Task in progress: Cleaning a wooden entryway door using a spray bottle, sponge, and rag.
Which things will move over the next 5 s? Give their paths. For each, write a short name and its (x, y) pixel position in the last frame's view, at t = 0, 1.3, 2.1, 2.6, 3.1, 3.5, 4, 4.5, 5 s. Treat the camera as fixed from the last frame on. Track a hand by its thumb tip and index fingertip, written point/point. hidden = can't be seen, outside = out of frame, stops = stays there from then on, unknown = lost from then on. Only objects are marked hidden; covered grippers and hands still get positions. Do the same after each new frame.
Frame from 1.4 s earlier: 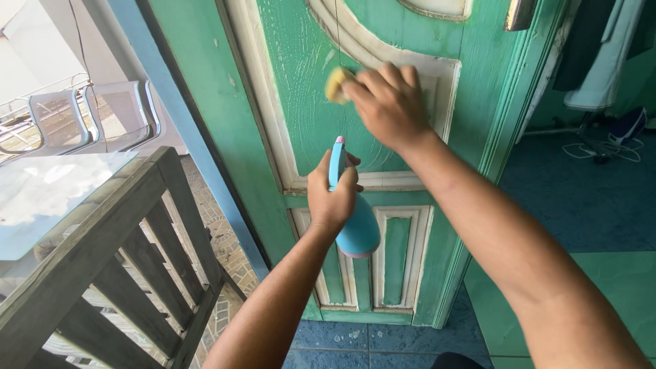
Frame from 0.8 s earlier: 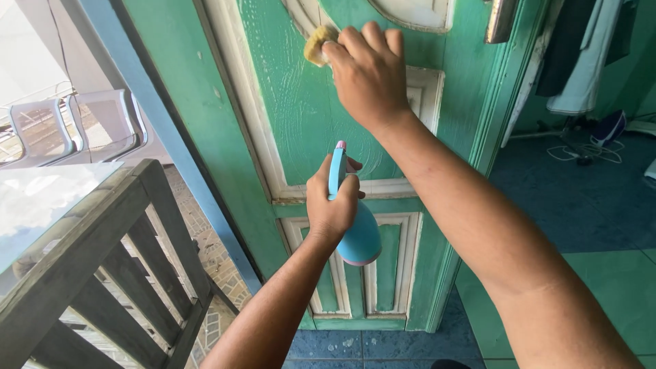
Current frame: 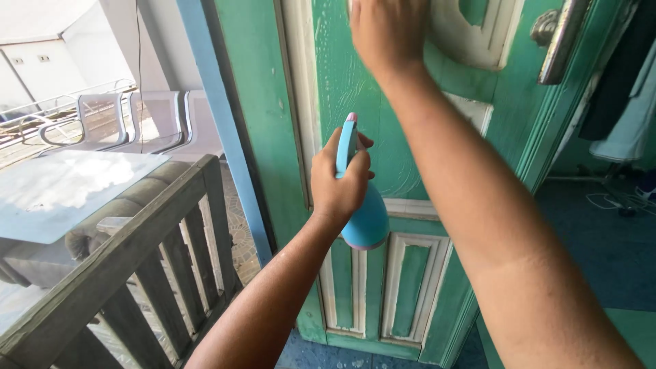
blue spray bottle: (360, 198) (378, 276) (353, 285) (366, 290) (368, 289) (382, 292) (395, 288) (333, 286) (295, 269)
yellow sponge: hidden (404, 207) (362, 210) (386, 215) (403, 221) (446, 222) (439, 220) (376, 215) (292, 161)
left hand: (361, 152)/(367, 145) (378, 242)/(385, 232) (354, 249)/(360, 244) (375, 253)/(380, 251) (381, 251)/(381, 248) (395, 252)/(398, 250) (406, 251)/(412, 249) (335, 248)/(341, 236) (297, 231)/(300, 225)
right hand: (362, 11)/(362, 7) (415, 214)/(411, 206) (377, 218)/(373, 210) (401, 226)/(398, 215) (412, 229)/(406, 218) (451, 225)/(441, 218) (447, 231)/(441, 217) (380, 220)/(374, 210) (303, 169)/(295, 162)

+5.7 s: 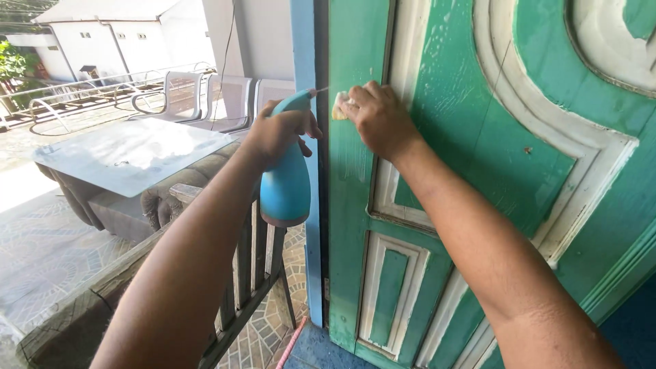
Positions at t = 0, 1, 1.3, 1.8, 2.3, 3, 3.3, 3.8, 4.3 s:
blue spray bottle: (286, 164) (287, 179) (289, 174) (285, 170) (289, 159) (290, 168) (290, 171) stops
yellow sponge: (340, 107) (334, 177) (335, 152) outside (324, 90) (331, 88) (327, 162) (326, 165) (326, 142)
left hand: (304, 131)/(318, 118) (291, 138)/(316, 110) (289, 132)/(309, 104) (295, 133)/(311, 105) (287, 120)/(299, 89) (293, 131)/(312, 101) (298, 132)/(317, 108) (299, 137)/(314, 130) (297, 138)/(313, 112)
right hand: (348, 113)/(341, 108) (348, 179)/(337, 174) (349, 153)/(335, 152) (346, 19)/(344, 17) (339, 85)/(328, 85) (343, 103)/(340, 100) (342, 165)/(335, 161) (339, 167)/(332, 161) (340, 141)/(332, 135)

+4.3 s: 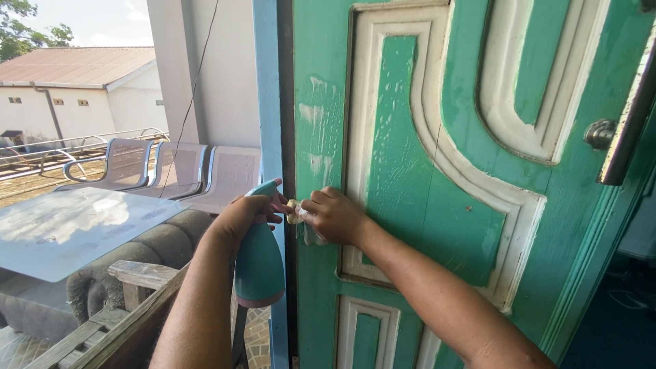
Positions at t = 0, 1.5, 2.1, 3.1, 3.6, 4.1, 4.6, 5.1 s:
blue spray bottle: (259, 248) (262, 249) (265, 242) (266, 243) (268, 242) (264, 236) (263, 226) (261, 218)
yellow sponge: (294, 212) (297, 229) (302, 172) (298, 69) (319, 55) (304, 54) (317, 10) (305, 63)
left hand: (268, 211)/(281, 184) (272, 203)/(285, 183) (271, 197)/(281, 175) (270, 201)/(283, 184) (271, 198)/(282, 176) (266, 190)/(276, 169) (267, 187)/(275, 167) (271, 180)/(273, 163)
right hand: (308, 211)/(300, 205) (315, 240)/(305, 230) (318, 187)/(313, 184) (310, 79)/(312, 83) (329, 74)/(329, 76) (318, 71)/(315, 71) (332, 23)/(327, 27) (325, 73)/(320, 75)

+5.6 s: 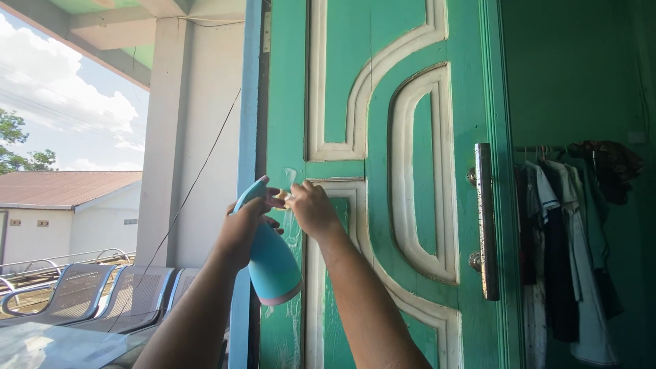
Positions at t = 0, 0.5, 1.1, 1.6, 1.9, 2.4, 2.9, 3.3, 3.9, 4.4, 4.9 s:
blue spray bottle: (266, 249) (256, 266) (228, 349) (227, 367) outside outside outside outside outside outside outside
yellow sponge: (282, 199) (262, 230) (253, 302) (267, 354) (264, 353) outside outside outside outside outside outside
left hand: (262, 204)/(270, 182) (253, 219)/(264, 206) (228, 305)/(241, 286) (238, 319)/(248, 301) (242, 334)/(231, 336) (239, 335)/(248, 337) (241, 338)/(252, 319) (257, 361)/(266, 354) outside outside outside
right hand: (288, 205)/(286, 205) (273, 238)/(271, 235) (263, 306)/(265, 306) (282, 347)/(281, 349) (279, 359)/(275, 360) outside outside outside outside outside outside

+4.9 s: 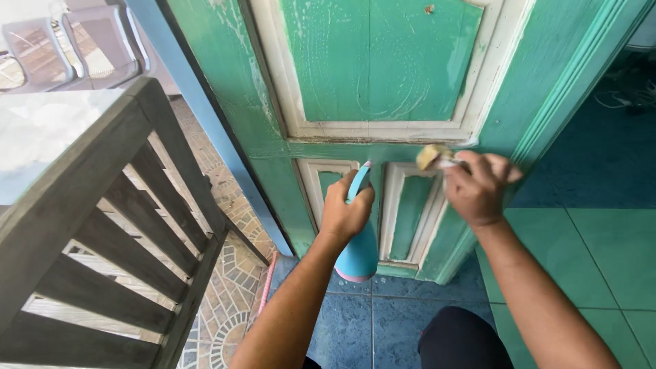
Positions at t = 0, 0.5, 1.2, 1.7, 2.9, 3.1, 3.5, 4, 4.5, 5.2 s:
blue spray bottle: (357, 232) (380, 227) (456, 198) (465, 188) (492, 131) (494, 146) (530, 131) (482, 136) (393, 104) outside
yellow sponge: (432, 157) (433, 155) (537, 54) outside outside (530, 73) outside outside outside outside
left hand: (365, 188)/(366, 184) (391, 191)/(394, 187) (478, 153)/(480, 149) (494, 135)/(492, 129) (533, 53)/(527, 52) (543, 66)/(533, 60) (590, 42)/(582, 35) (520, 61)/(511, 51) (413, 8)/(409, 4) outside
right hand: (442, 167)/(436, 170) (455, 161)/(452, 164) (531, 92)/(542, 76) (558, 39)/(566, 14) (578, 1)/outside (531, 92)/(543, 78) (634, 3)/outside (559, 3)/outside outside outside

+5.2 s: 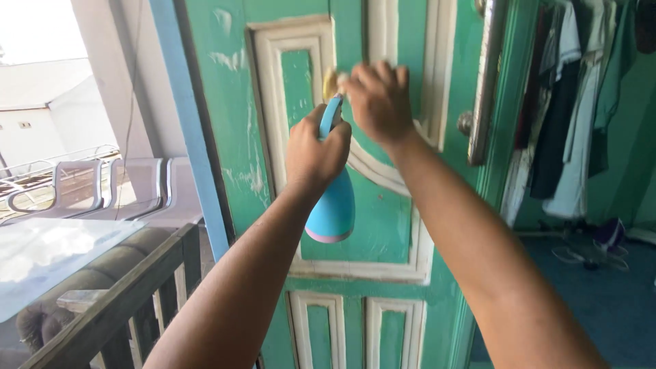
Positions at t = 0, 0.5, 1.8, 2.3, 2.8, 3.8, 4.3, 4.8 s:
blue spray bottle: (330, 182) (321, 181) (359, 238) (362, 246) (353, 258) (379, 315) (397, 323) (407, 337)
yellow sponge: (330, 84) (326, 73) (444, 117) (406, 183) (364, 181) (439, 222) (441, 277) (436, 290)
left hand: (339, 128)/(337, 121) (322, 121)/(320, 111) (365, 189)/(367, 187) (369, 199)/(371, 194) (358, 212)/(363, 210) (385, 269)/(390, 270) (406, 281)/(410, 278) (416, 294)/(420, 291)
right hand: (348, 89)/(344, 87) (346, 71)/(342, 73) (454, 140)/(449, 127) (424, 196)/(415, 193) (384, 205)/(377, 199) (454, 243)/(452, 242) (452, 298)/(455, 299) (448, 306)/(453, 309)

